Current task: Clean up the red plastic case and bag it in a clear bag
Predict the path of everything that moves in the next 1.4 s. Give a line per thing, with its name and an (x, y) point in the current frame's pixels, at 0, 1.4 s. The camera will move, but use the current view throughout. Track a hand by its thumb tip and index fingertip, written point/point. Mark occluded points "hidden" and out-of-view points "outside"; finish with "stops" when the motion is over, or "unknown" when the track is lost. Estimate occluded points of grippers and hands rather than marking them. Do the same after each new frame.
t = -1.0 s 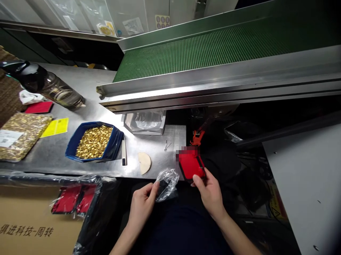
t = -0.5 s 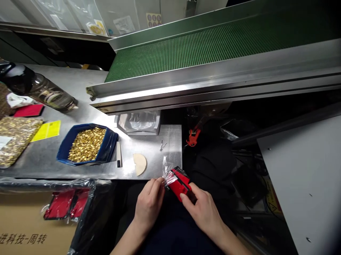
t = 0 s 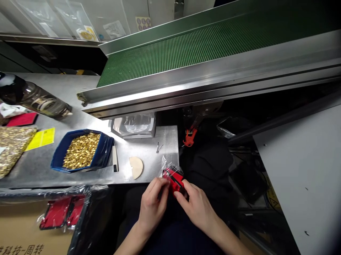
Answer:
red plastic case with black edges: (175, 180) (171, 188)
clear plastic bag: (170, 174) (167, 187)
left hand: (168, 188)/(172, 186) (155, 194)/(154, 199)
right hand: (178, 191)/(178, 192) (176, 188)/(182, 198)

